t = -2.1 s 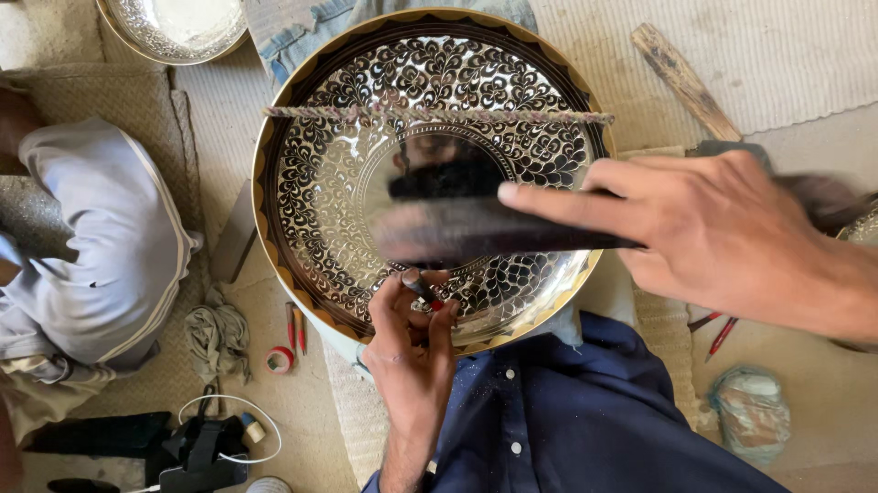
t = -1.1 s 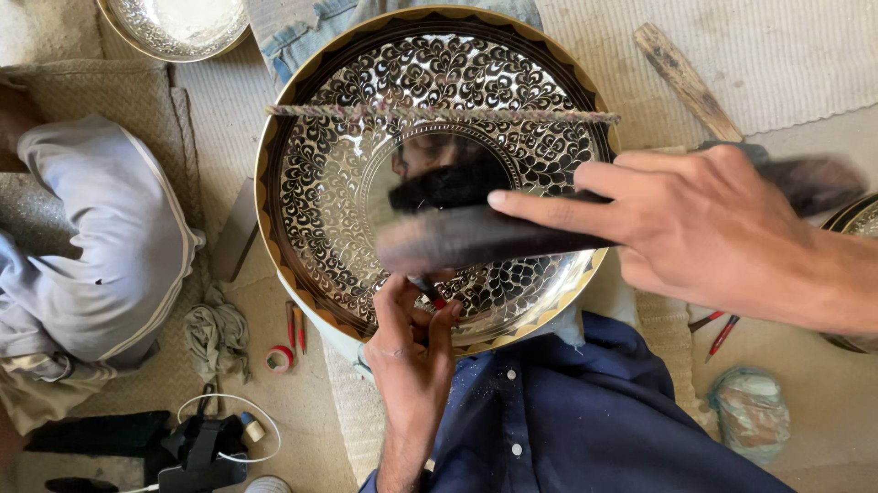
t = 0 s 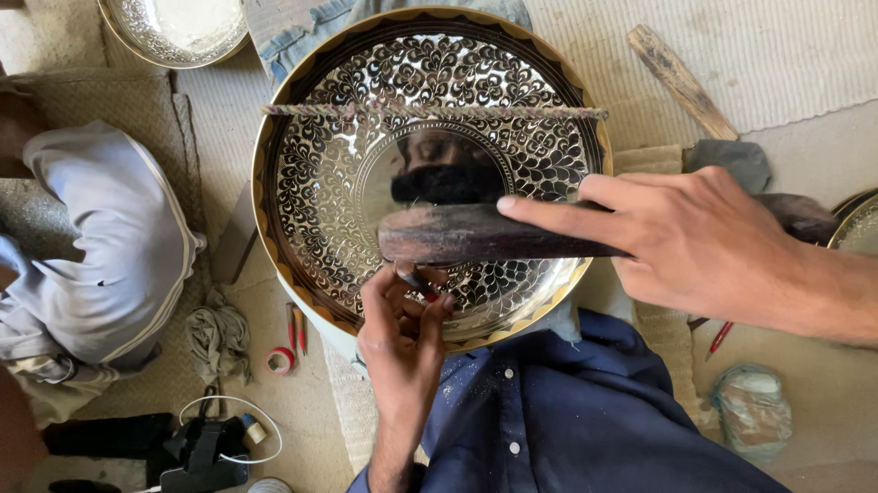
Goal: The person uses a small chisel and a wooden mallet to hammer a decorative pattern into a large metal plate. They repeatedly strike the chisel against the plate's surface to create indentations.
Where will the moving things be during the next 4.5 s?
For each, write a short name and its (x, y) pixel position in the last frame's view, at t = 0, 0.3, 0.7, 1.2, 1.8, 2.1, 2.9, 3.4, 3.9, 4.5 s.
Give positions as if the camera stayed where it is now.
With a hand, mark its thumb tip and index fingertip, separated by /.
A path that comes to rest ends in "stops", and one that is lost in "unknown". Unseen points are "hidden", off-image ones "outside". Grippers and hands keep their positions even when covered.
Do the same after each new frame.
dark wooden mallet: (576, 242) (595, 192) (600, 251) (583, 216) (580, 213) (599, 246) (639, 165) (581, 237) stops
small chisel with red band: (420, 286) (439, 278) (442, 282) (442, 274) (443, 275) (444, 277) (448, 275) stops
left hand: (441, 298)/(403, 263) (450, 300)/(429, 257) (452, 300)/(433, 247) (455, 299)/(437, 249) (453, 297)/(441, 250) (453, 300)/(439, 249) (454, 296)/(446, 253) stops
right hand: (639, 235)/(515, 197) (634, 220)/(596, 136) (643, 250)/(560, 193) (639, 249)/(564, 178) (645, 246)/(557, 185) (650, 250)/(557, 190) (635, 231)/(659, 147) (634, 256)/(563, 213) (629, 258)/(573, 200) (636, 260)/(581, 197)

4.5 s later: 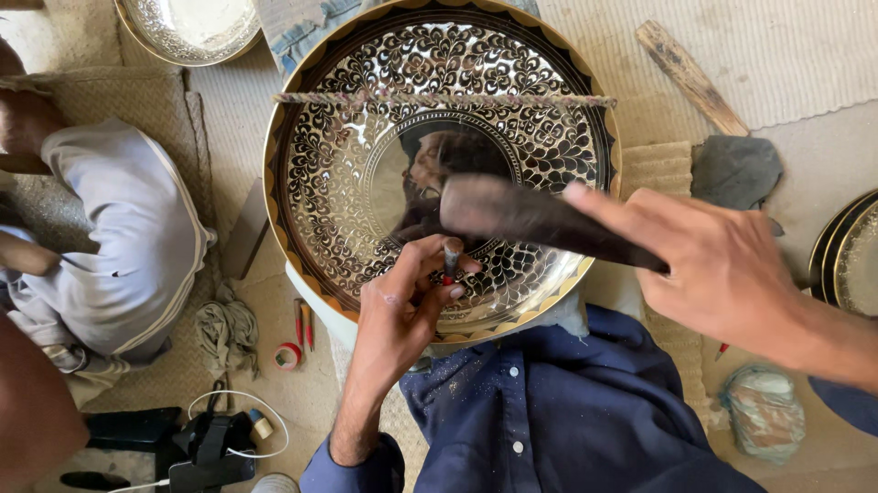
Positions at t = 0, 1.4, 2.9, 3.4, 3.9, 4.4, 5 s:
dark wooden mallet: (587, 234) (589, 237) (606, 225) (597, 203) (598, 245) (594, 201) (592, 217)
right hand: (640, 254)/(584, 190) (640, 270)/(586, 194) (642, 228)/(607, 175) (627, 242)/(596, 175) (639, 251)/(589, 195) (644, 249)/(593, 191) (654, 242)/(582, 198)

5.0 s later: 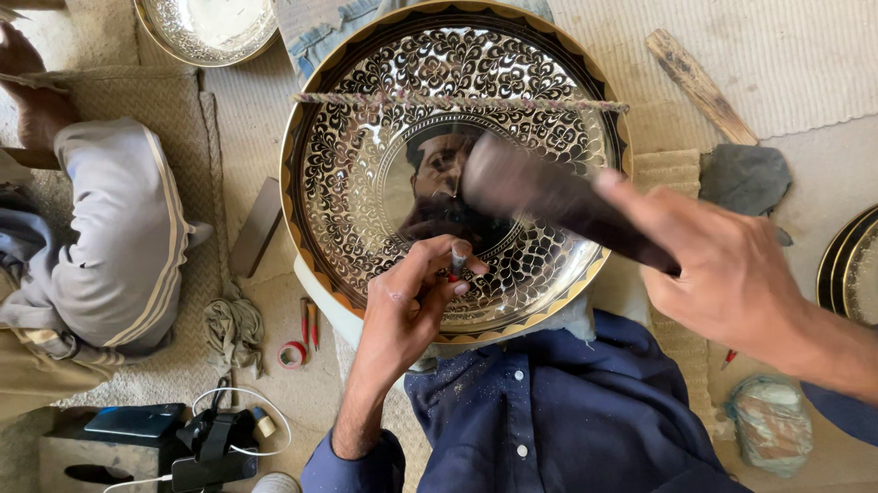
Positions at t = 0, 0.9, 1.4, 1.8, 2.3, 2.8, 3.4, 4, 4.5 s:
dark wooden mallet: (597, 219) (621, 171) (585, 235) (587, 226) (611, 246) (599, 190) (652, 160) (591, 230) (604, 251)
right hand: (659, 246)/(587, 200) (634, 251)/(617, 173) (638, 264)/(586, 193) (641, 262)/(589, 190) (643, 252)/(579, 189) (639, 253)/(616, 162) (636, 257)/(659, 151) (649, 272)/(594, 189) (649, 268)/(587, 198)

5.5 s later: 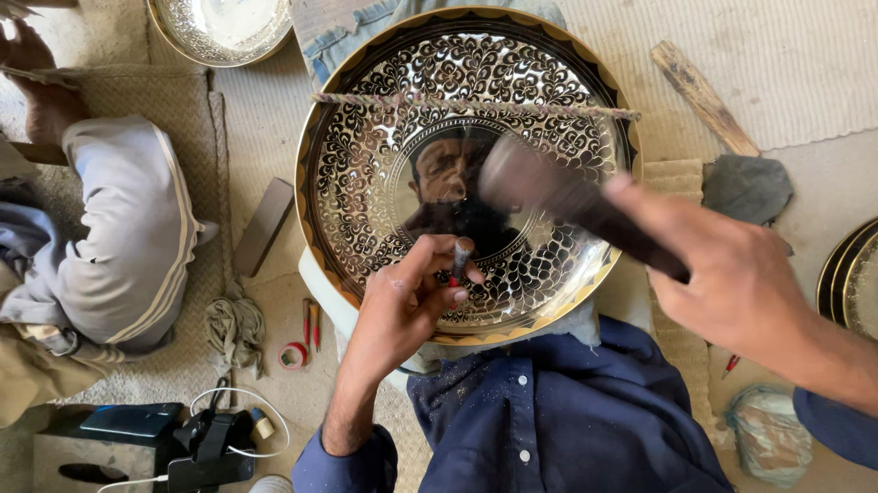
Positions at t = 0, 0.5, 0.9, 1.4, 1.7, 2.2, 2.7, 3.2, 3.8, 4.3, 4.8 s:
dark wooden mallet: (601, 216) (629, 233) (641, 241) (650, 254) (678, 247) (755, 278) (751, 305) (752, 279) (829, 333) (635, 273) (625, 267)
small chisel with red band: (460, 264) hidden hidden hidden hidden hidden (477, 294) (508, 286) (519, 294) (517, 285) (520, 286)
left hand: (461, 290)/(463, 247) (516, 459)/(504, 442) outside outside outside (557, 427)/(578, 409) (479, 307)/(494, 275) (515, 313)/(525, 269) (516, 320)/(541, 272) (513, 311)/(536, 264) (515, 307)/(536, 260)
right hand: (655, 265)/(596, 194) (632, 298)/(644, 205) (629, 322)/(657, 234) (628, 330)/(664, 243) (635, 324)/(689, 240) (664, 301)/(772, 251) (635, 308)/(679, 267) (661, 336)/(699, 290) (709, 333)/(858, 291) (660, 316)/(677, 254) (663, 308)/(679, 232)

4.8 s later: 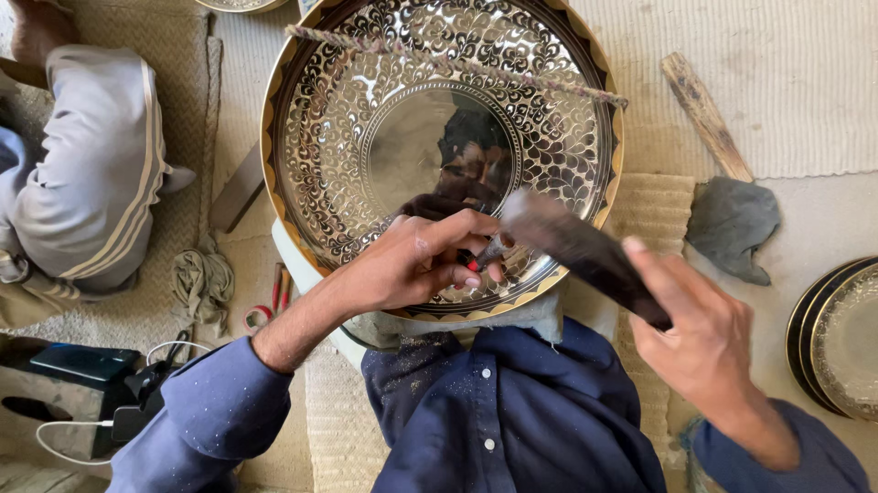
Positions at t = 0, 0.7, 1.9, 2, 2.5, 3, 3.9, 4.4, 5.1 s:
dark wooden mallet: (597, 260) (640, 243) (674, 275) (647, 250) (723, 187) (584, 199) (598, 236) (585, 181) (601, 187)
small chisel with red band: (484, 257) (481, 256) (445, 238) (446, 241) (460, 242) (453, 238) stops
left hand: (477, 280)/(504, 232) (470, 276)/(502, 230) (462, 263)/(449, 215) (464, 265)/(448, 215) (465, 267)/(461, 217) (463, 261)/(449, 214) (460, 262)/(454, 217) (461, 258)/(459, 215) (461, 256)/(446, 215)
right hand: (628, 308)/(654, 229) (646, 308)/(643, 233) (594, 289)/(628, 271) (594, 289)/(639, 254) (630, 268)/(677, 198) (616, 255)/(610, 167) (631, 248)/(591, 174) (632, 247)/(593, 167) (653, 199)/(638, 123)

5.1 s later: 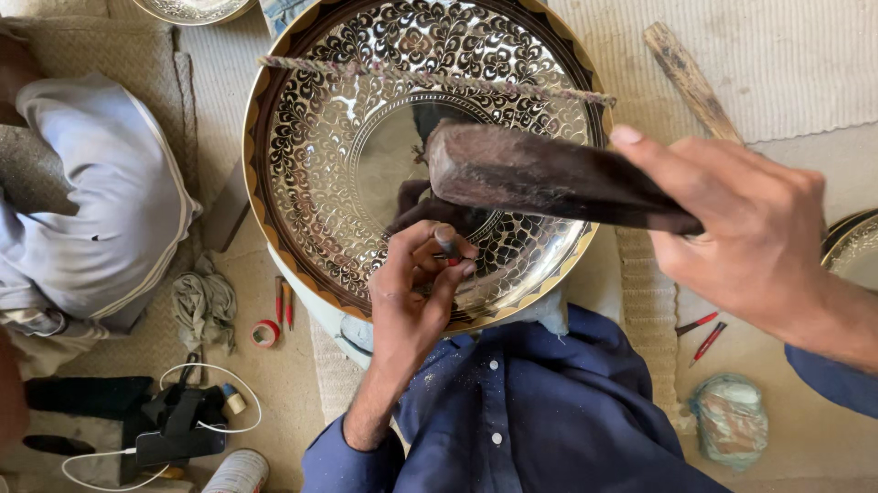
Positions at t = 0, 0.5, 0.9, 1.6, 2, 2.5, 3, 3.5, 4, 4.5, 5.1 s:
dark wooden mallet: (597, 186) (588, 165) (599, 218) (577, 168) (584, 168) (604, 219) (695, 253) (707, 296) (687, 331) (715, 297) (658, 274)
small chisel with red band: (449, 249) (445, 238) (451, 245) (451, 243) (453, 241) (457, 248) (438, 241) (506, 296) (504, 303) (506, 291) (508, 294)
left hand: (461, 263)/(442, 226) (460, 259)/(438, 220) (456, 258)/(437, 223) (458, 259)/(446, 218) (460, 258)/(451, 216) (458, 258)/(451, 215) (452, 267)/(443, 216) (493, 316)/(544, 278) (489, 324)/(541, 297) (493, 314)/(542, 278) (491, 307)/(544, 278)
right hand: (651, 191)/(631, 123) (630, 211)/(604, 120) (638, 211)/(568, 151) (637, 218)/(584, 134) (646, 225)/(602, 125) (660, 226)/(595, 157) (596, 273)/(656, 226) (623, 333)/(672, 309) (632, 340)/(692, 326) (629, 322)/(663, 311) (633, 320)/(669, 266)

